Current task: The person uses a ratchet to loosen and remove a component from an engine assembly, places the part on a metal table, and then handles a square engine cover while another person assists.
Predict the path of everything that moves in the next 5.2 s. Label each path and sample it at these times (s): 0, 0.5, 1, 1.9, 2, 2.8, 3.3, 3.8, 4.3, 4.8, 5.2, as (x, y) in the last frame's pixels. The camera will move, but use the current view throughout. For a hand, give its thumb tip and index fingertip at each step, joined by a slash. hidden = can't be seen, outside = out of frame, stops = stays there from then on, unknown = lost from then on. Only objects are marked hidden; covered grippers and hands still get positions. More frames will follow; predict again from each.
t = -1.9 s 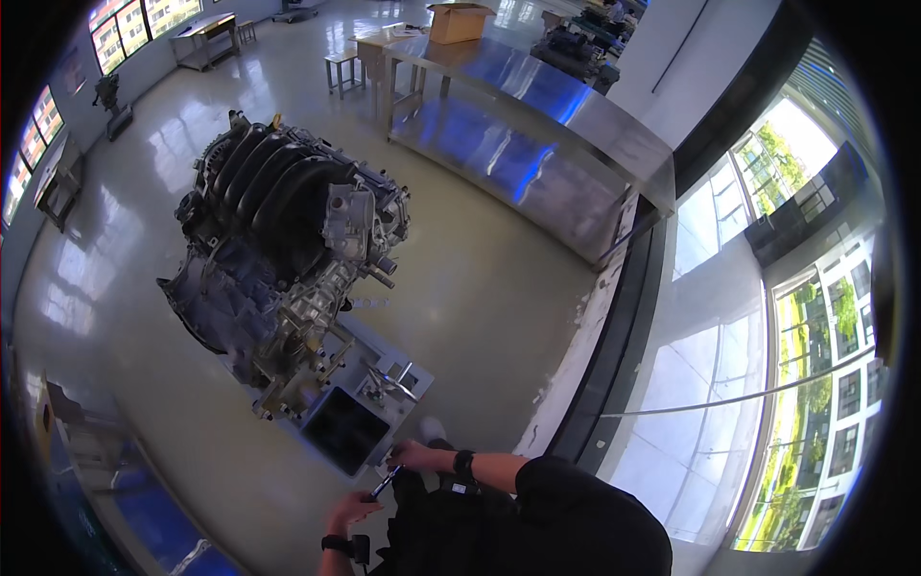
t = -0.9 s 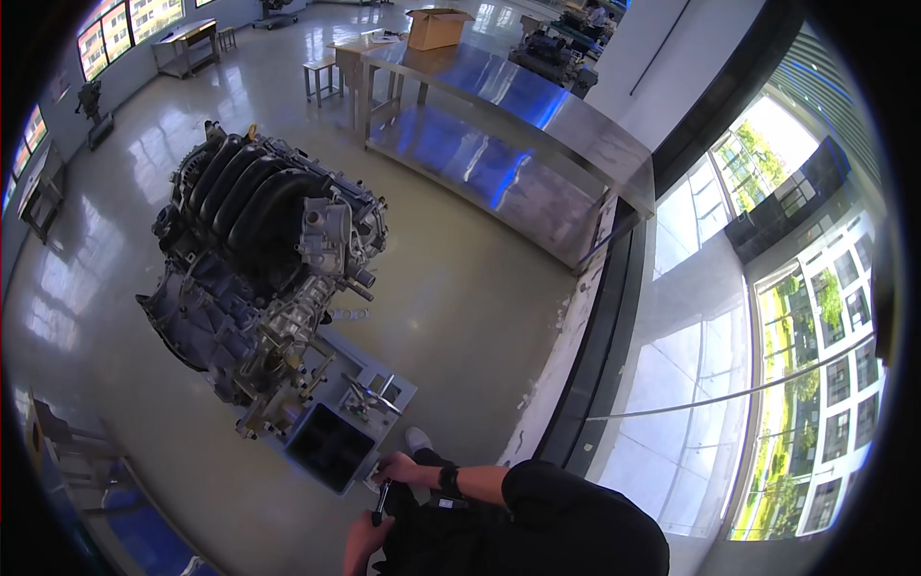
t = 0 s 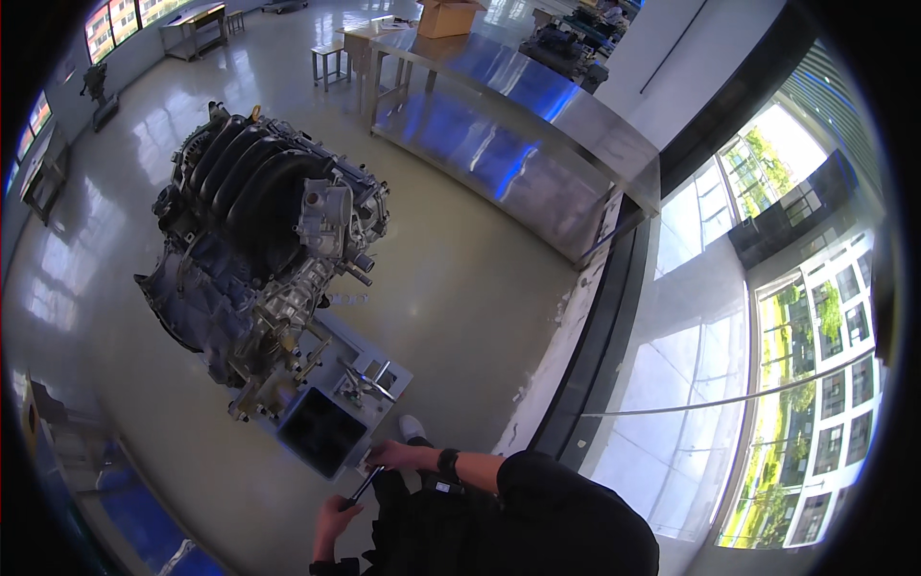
ratchet wrench with black handle: (361, 488) (376, 482) (374, 488) (375, 484) (376, 486) (364, 511) (364, 517) (357, 518) stops
left hand: (363, 505)/(351, 509) (381, 496)/(367, 501) (383, 501)/(374, 510) (380, 506)/(371, 508) (382, 507)/(374, 510) (369, 527)/(361, 532) (370, 532)/(362, 538) (363, 531)/(355, 537) stops

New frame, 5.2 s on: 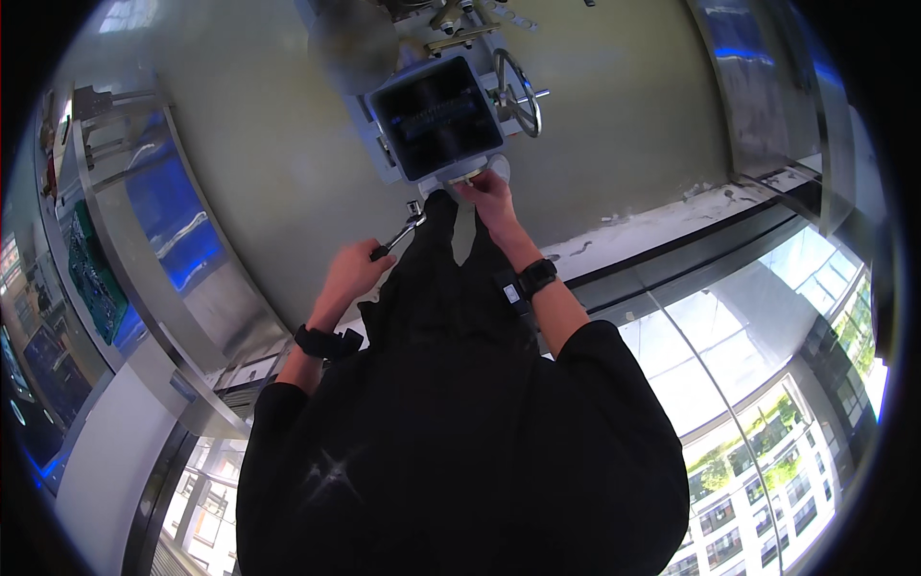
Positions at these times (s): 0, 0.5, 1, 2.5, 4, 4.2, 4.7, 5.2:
left hand: (393, 257)/(377, 257) (383, 258)/(366, 254) (385, 260)/(368, 254) (394, 251)/(372, 244) (390, 247)/(370, 241) stops
right hand: (459, 183)/(466, 182) (469, 177)/(459, 180) (462, 170)/(458, 175) (450, 175)/(449, 178) (452, 175)/(460, 161) (458, 177)/(466, 159) (487, 174)/(471, 170) (444, 169)/(447, 161)

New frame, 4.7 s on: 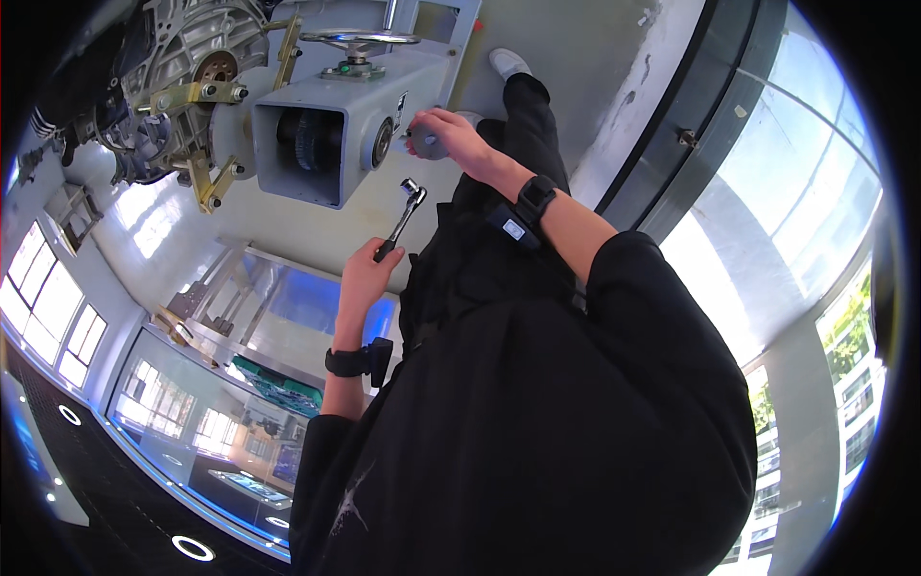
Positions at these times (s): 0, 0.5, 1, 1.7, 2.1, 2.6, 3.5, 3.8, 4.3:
ratchet wrench with black handle: (400, 225) (401, 226) (396, 225) (402, 224) (412, 221) (442, 234) (417, 282) (420, 271) (462, 241)
round metal end cap with bolt: (424, 141) (395, 139) (390, 140) (416, 145) (488, 94) (463, 106) (523, 163) (530, 93) hidden
left hand: (401, 249)/(389, 255) (400, 250)/(386, 249) (393, 250)/(380, 246) (399, 251)/(384, 250) (417, 246)/(406, 251) (448, 258)/(442, 262) (431, 300)/(434, 296) (434, 291)/(437, 289) (477, 260)/(480, 263)
right hand: (422, 114)/(412, 123) (376, 156)/(388, 137) (376, 155)/(386, 134) (402, 119)/(394, 136) (497, 53)/(450, 72) (453, 59)/(415, 80) (513, 129)/(506, 144) (501, 57)/(498, 71) (435, 4)/outside

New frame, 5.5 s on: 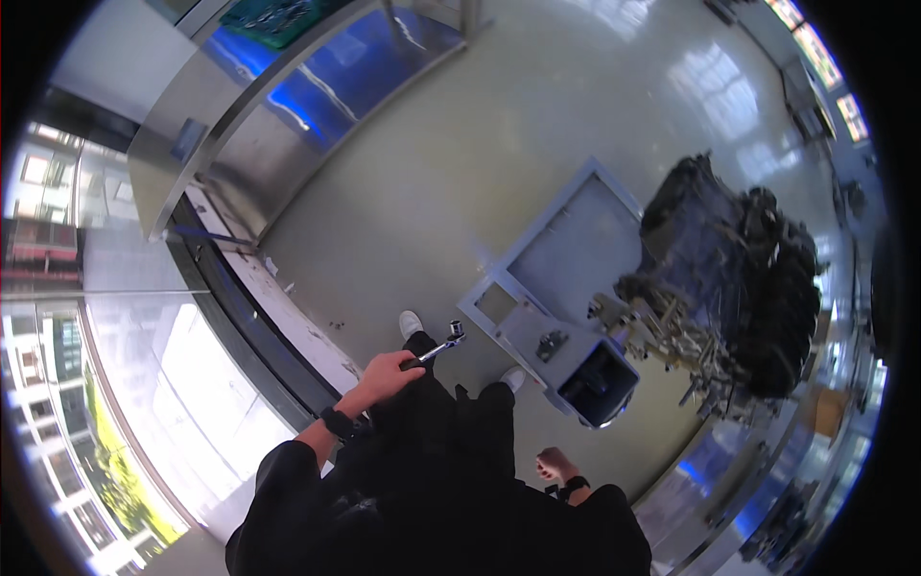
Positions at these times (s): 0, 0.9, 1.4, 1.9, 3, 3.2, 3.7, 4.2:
ratchet wrench with black handle: (432, 353) (225, 175) (197, 136) (205, 113) (218, 109) (219, 100) stops
round metal end cap with bolt: (547, 468) (308, 141) (243, 107) (232, 97) (226, 91) (226, 91) hidden hidden
left hand: (422, 372)/(415, 364) (232, 194)/(231, 202) (203, 148)/(203, 156) (211, 125)/(210, 132) (229, 115)/(223, 118) (266, 110)/(262, 107) (391, 291)/(412, 288) (533, 362)/(541, 339)
right hand: (538, 460)/(539, 467) (307, 129)/(306, 131) (242, 101)/(242, 100) (235, 95)/(232, 91) (301, 212)/(305, 220) (311, 277)/(314, 283) (380, 410)/(389, 409) (465, 457)/(467, 451)

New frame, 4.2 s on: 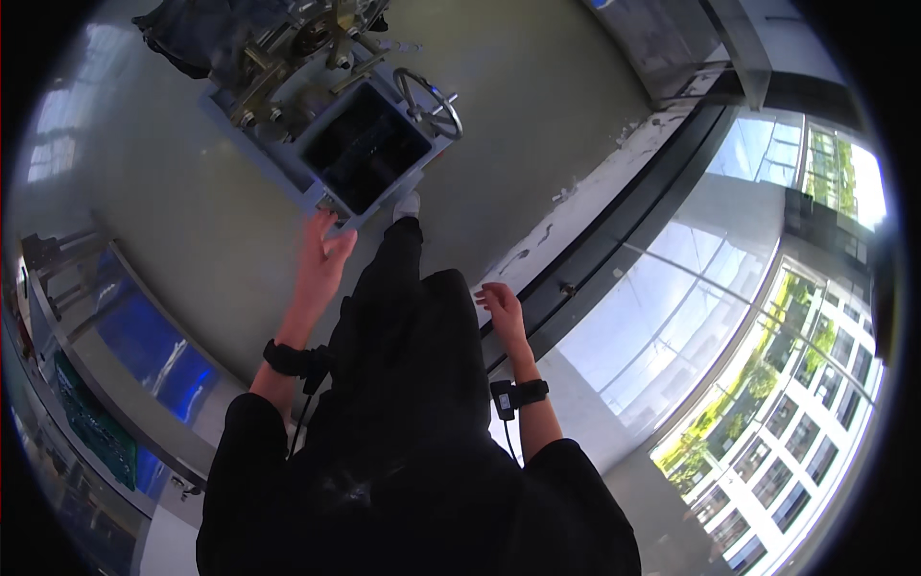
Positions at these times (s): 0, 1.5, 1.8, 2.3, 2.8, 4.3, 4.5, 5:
chrome handwheel with crank handle: (427, 104) (439, 107) (439, 103) (431, 106) (428, 100) (431, 130) (435, 128) (447, 119)
left hand: (346, 232)/(328, 212) (440, 175)/(327, 169) (431, 172)/(326, 179) (423, 171)/(325, 190) (425, 173)/(331, 177) (420, 189)/(326, 195) (425, 185)/(333, 185) (430, 176)/(339, 184)
right hand: (487, 293)/(483, 287) (454, 119)/(454, 116) (452, 118)/(452, 114) (486, 136)/(487, 130) (492, 131)/(492, 127) (451, 146)/(450, 145) (452, 142)/(451, 141) (461, 143)/(463, 139)

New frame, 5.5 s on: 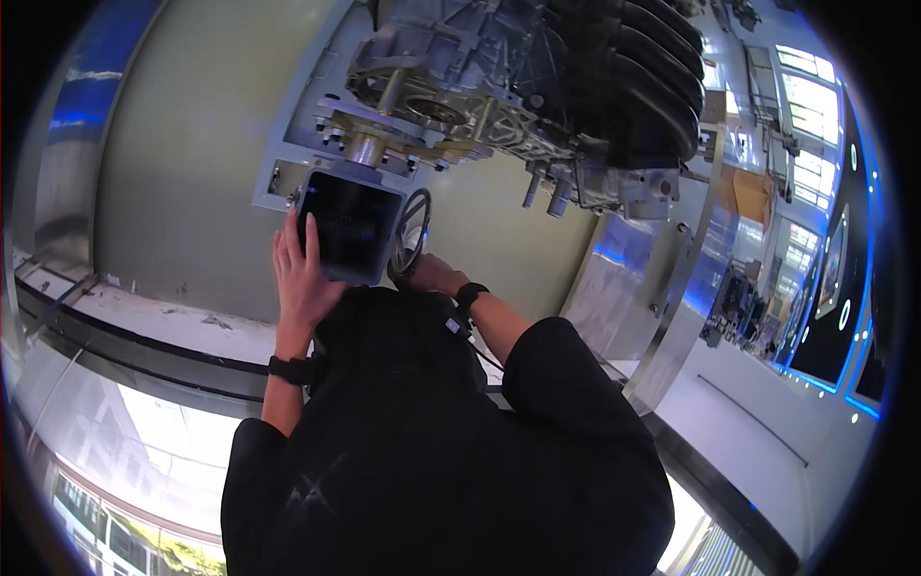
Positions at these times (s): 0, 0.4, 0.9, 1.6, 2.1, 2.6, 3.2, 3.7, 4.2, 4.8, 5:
chrome handwheel with crank handle: (412, 233) (410, 231) (402, 243) (376, 276) (393, 266) (403, 264) (416, 254) (427, 249) (406, 230) stops
left hand: (354, 272)/(305, 213) (350, 274)/(307, 216) (337, 281)/(292, 261) (363, 267)/(312, 259) (356, 269)/(316, 255) (352, 268)/(320, 256) (351, 267)/(317, 258) (354, 268)/(317, 263) (331, 267)/(295, 256) (380, 264)/(356, 245) (373, 254)/(348, 234)
right hand: (404, 272)/(404, 268) (412, 272)/(414, 268) (426, 275)/(421, 259) (466, 286)/(462, 256) (446, 271)/(445, 259) (444, 269)/(450, 264) (445, 267)/(452, 264) (443, 268)/(449, 265) (455, 287)/(453, 267) (479, 317)/(475, 315) (479, 302)/(475, 301)

